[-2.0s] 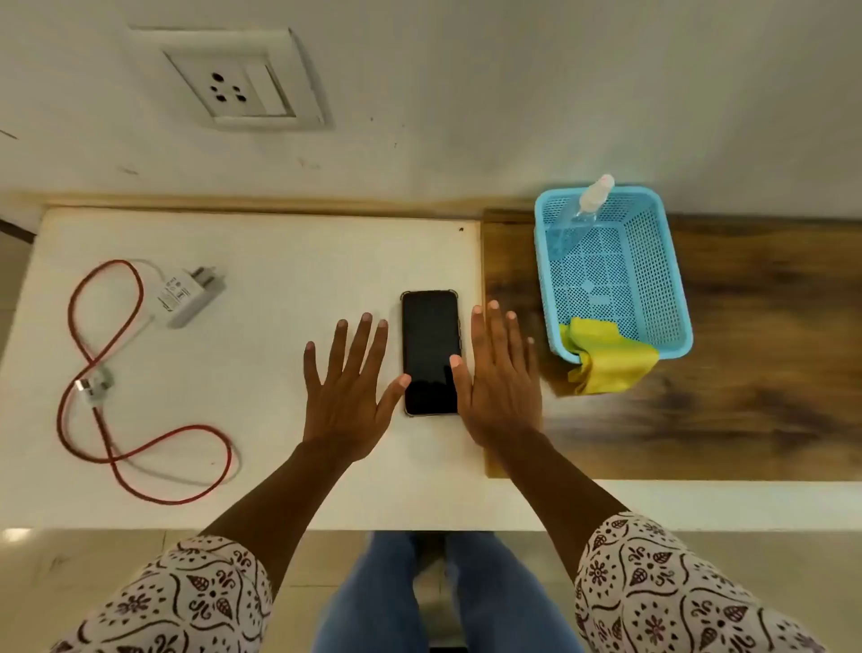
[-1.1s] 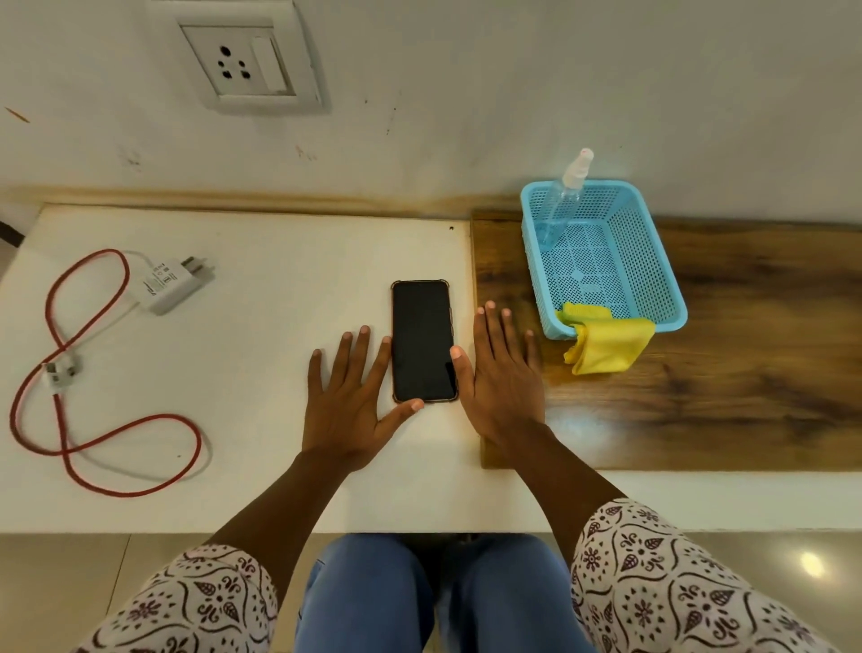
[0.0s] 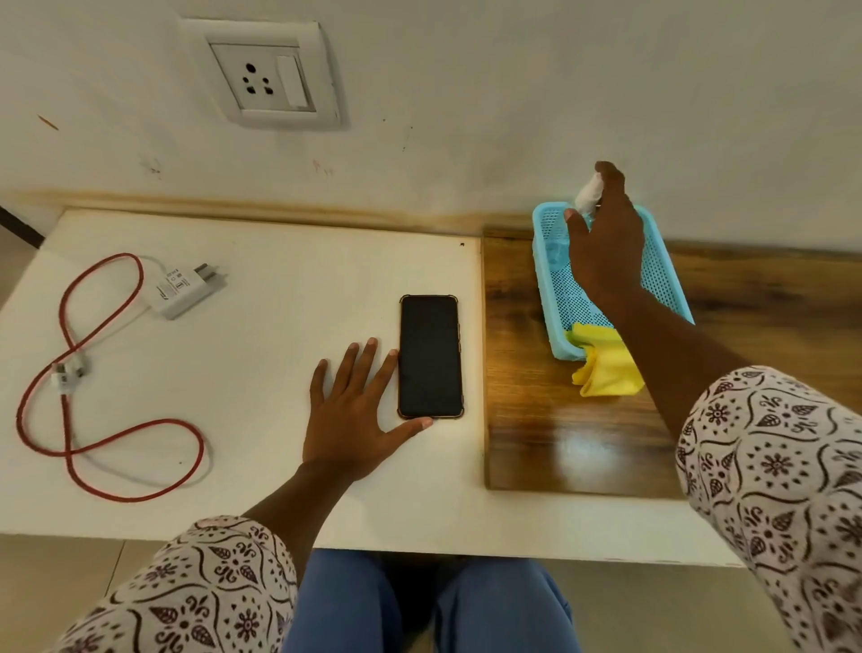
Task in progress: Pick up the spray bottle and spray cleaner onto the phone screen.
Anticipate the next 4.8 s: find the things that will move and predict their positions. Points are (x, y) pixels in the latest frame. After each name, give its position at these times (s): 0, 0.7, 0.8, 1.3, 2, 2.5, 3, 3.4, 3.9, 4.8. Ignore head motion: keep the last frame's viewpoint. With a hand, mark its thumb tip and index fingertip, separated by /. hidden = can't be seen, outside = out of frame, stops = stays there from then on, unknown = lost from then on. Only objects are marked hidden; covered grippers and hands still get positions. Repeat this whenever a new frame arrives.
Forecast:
clear spray bottle with white nozzle: (582, 211) (502, 356) (505, 381) (510, 366) (461, 407) (487, 401) (537, 335) (615, 196) (591, 217) (582, 224)
right hand: (576, 206)/(602, 167) (461, 273)/(461, 242) (443, 320)/(448, 277) (448, 323)/(432, 280) (437, 409)/(418, 356) (466, 391)/(454, 340) (494, 294)/(498, 254) (620, 146)/(641, 96) (595, 192)/(619, 155) (656, 227)/(687, 200)

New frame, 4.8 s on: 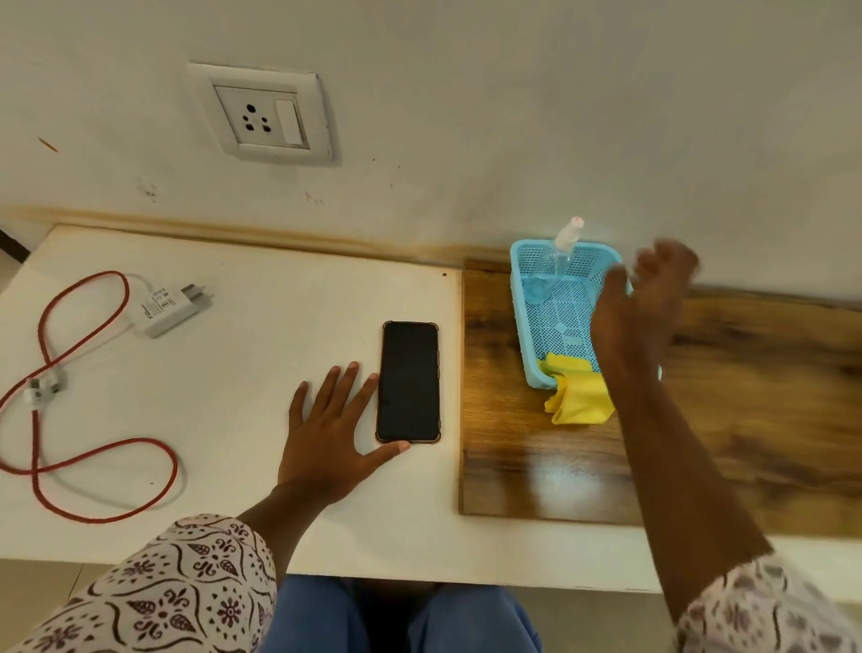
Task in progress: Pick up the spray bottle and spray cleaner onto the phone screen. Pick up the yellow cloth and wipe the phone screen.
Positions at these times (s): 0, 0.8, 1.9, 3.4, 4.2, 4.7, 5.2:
yellow cloth: (576, 390) (589, 395) (457, 366) (430, 329) (452, 406) (449, 408) (365, 525)
right hand: (618, 268)/(645, 245) (600, 395)/(598, 403) (450, 319)/(455, 319) (413, 361)/(386, 339) (411, 435)/(411, 394) (426, 524)/(417, 476) (385, 526)/(368, 487)

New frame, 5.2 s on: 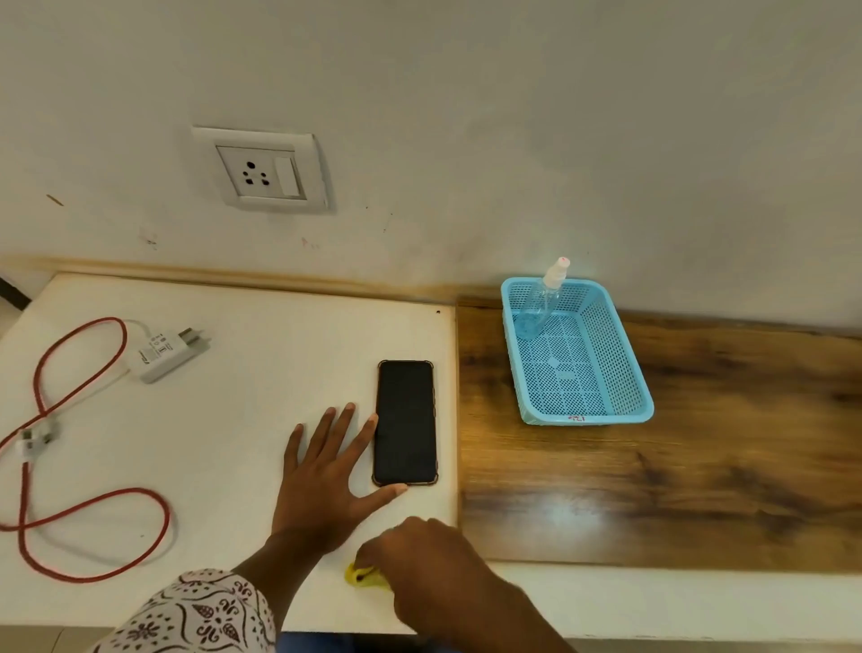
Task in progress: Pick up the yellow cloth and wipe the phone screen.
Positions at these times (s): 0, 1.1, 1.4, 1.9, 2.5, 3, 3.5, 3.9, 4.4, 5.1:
yellow cloth: (362, 575) (441, 323) (451, 368) (451, 381) (453, 437) (418, 473) (462, 484) (435, 498) (466, 363) (458, 411)
left hand: (399, 482)/(370, 415) (398, 482)/(371, 413) (398, 483)/(372, 415) (399, 483)/(370, 415) (396, 482)/(369, 415) (384, 466)/(367, 423) (397, 482)/(368, 416) stops
right hand: (383, 575)/(365, 533) (453, 349)/(442, 320) (412, 379)/(406, 371) (431, 426)/(412, 393) (412, 486)/(407, 441) (379, 516)/(371, 461) (409, 627)/(421, 563) (425, 505)/(413, 481) (427, 380)/(420, 362) (420, 446)/(417, 425)

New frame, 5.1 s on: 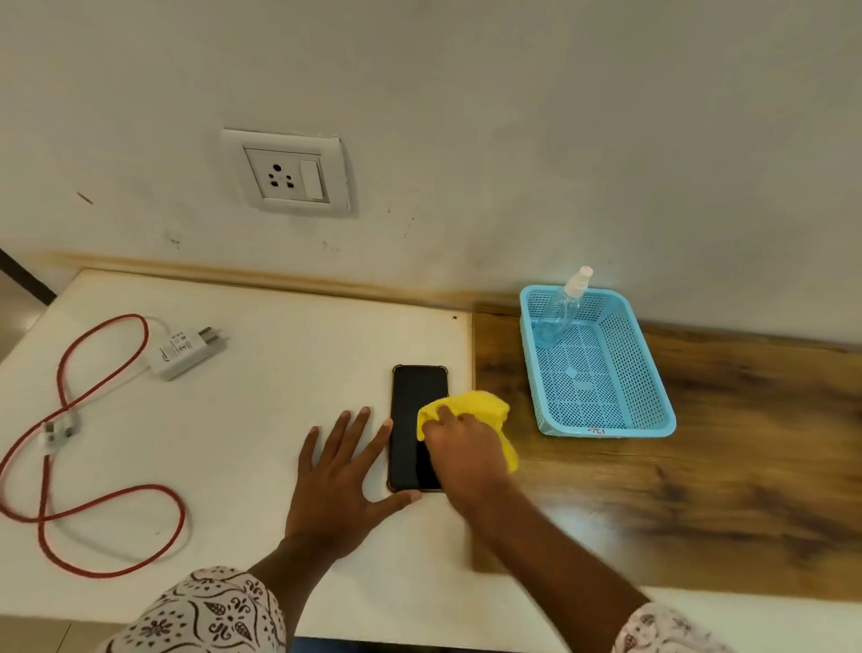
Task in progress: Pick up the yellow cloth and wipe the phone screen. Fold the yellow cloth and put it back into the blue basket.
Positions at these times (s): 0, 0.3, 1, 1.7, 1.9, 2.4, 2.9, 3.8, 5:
yellow cloth: (474, 419) (443, 446) (429, 482) (433, 510) (480, 500) (533, 475) (552, 500) (784, 545) hidden
left hand: (410, 488)/(385, 422) (403, 477)/(385, 427) (396, 476)/(381, 426) (410, 490)/(383, 420) (410, 488)/(384, 417) (443, 431)/(428, 394) (554, 462)/(549, 372) (776, 217)/(782, 230) unknown
right hand: (435, 453)/(432, 432) (399, 480)/(396, 448) (386, 512)/(386, 484) (424, 522)/(414, 487) (474, 461)/(457, 434) (555, 414)/(541, 398) (562, 431)/(565, 401) outside unknown

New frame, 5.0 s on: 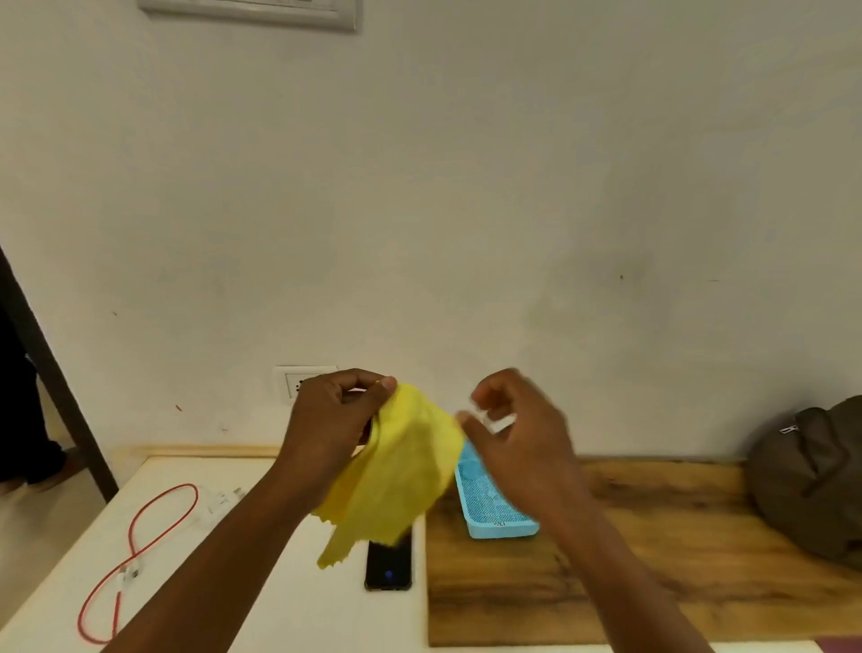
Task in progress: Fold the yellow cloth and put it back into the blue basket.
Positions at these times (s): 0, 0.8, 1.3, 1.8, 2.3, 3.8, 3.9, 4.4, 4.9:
yellow cloth: (393, 471) (434, 498) (394, 498) (389, 444) (414, 477) (391, 453) (411, 452) (411, 446) (441, 418)
left hand: (394, 378)/(399, 383) (444, 498)/(432, 479) (309, 373)/(312, 378) (272, 362)/(274, 363) (325, 415)/(324, 416) (365, 378)/(374, 378) (359, 379)/(370, 380) (387, 387)/(392, 389) (442, 388)/(440, 377)
right hand: (444, 418)/(459, 410) (442, 442)/(439, 458) (450, 504)/(448, 466) (511, 456)/(512, 463) (486, 436)/(492, 445) (437, 431)/(428, 413) (438, 428)/(418, 382) (439, 400)/(427, 398) (426, 363)/(431, 383)

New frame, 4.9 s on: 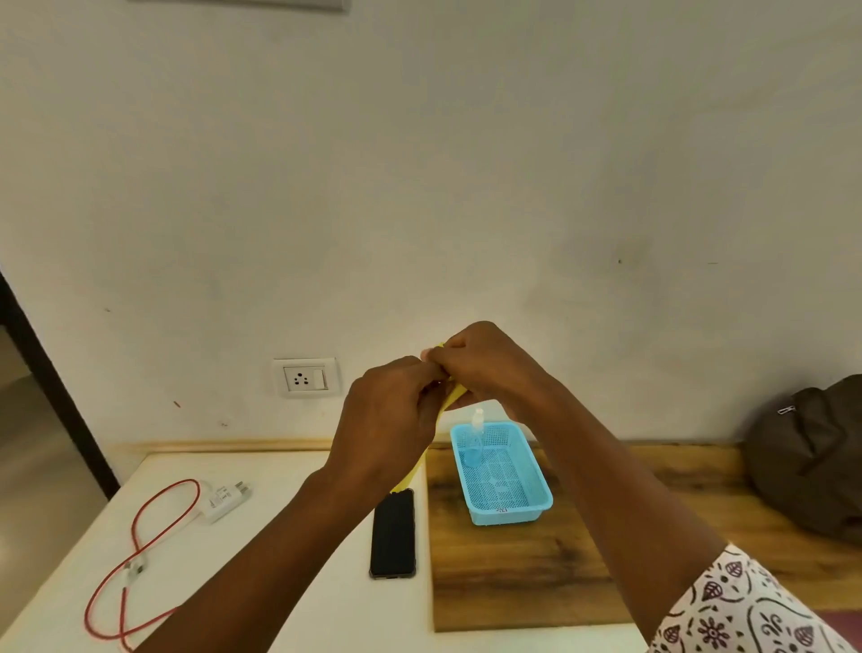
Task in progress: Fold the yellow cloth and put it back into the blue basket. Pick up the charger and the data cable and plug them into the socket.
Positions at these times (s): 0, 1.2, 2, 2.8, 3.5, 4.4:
yellow cloth: (442, 407) (479, 459) (505, 500) (507, 508) (491, 509) (483, 502)
left hand: (442, 376)/(440, 365) (449, 462)/(448, 468) (486, 479)/(480, 466) (498, 518)/(505, 487) (470, 503)/(456, 451) (240, 516)/(214, 489)
right hand: (425, 352)/(431, 372) (500, 443)/(496, 435) (506, 535)/(518, 530) (513, 532)/(510, 501) (509, 521)/(495, 490) (356, 504)/(346, 489)

